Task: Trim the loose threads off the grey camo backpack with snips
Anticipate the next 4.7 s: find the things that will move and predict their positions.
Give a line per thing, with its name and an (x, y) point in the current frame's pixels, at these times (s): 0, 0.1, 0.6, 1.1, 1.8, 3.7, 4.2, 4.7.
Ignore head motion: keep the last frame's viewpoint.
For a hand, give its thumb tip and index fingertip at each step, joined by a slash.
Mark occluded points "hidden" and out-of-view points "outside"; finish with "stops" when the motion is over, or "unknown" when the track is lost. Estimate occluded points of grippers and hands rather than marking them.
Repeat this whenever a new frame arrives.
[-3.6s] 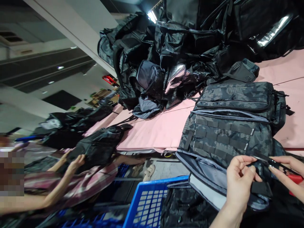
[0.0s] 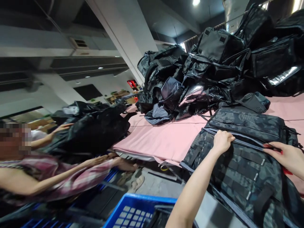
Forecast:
grey camo backpack: (242, 158) (243, 159) (241, 159) (241, 160) (239, 152) (244, 142) (238, 146) (236, 148)
red-handled thread snips: (274, 149) (275, 149) (274, 156) (288, 154) outside hidden hidden (254, 187)
left hand: (233, 137)/(233, 141) (233, 136)/(232, 141) (233, 147)/(239, 140) (232, 152)/(237, 141) (249, 199)/(259, 189) (224, 184)/(226, 193) (229, 196)/(230, 187) (216, 176)/(219, 177)
right hand: (263, 148)/(265, 146) (264, 149)/(265, 148) (270, 158)/(267, 155) (276, 154)/(272, 150) (295, 141)/(296, 139) unknown

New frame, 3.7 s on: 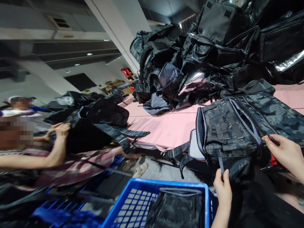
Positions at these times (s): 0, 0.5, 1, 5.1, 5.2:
grey camo backpack: (247, 130) (242, 134) (239, 136) (217, 116) (215, 117)
red-handled thread snips: hidden hidden (258, 172) hidden (211, 142)
left hand: (226, 169)/(227, 177) (231, 180)/(232, 172) (219, 163)/(221, 163) (190, 138)/(192, 137) (189, 138)/(191, 139)

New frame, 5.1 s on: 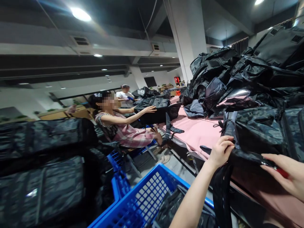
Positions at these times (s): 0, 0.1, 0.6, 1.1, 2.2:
grey camo backpack: (271, 136) (268, 135) (262, 132) (264, 133) (291, 136)
red-handled thread snips: hidden (258, 159) (249, 153) (252, 153) hidden
left hand: (234, 147)/(234, 147) (233, 147)/(234, 148) (232, 146)/(233, 147) (227, 141)/(232, 143) (234, 127)/(233, 132)

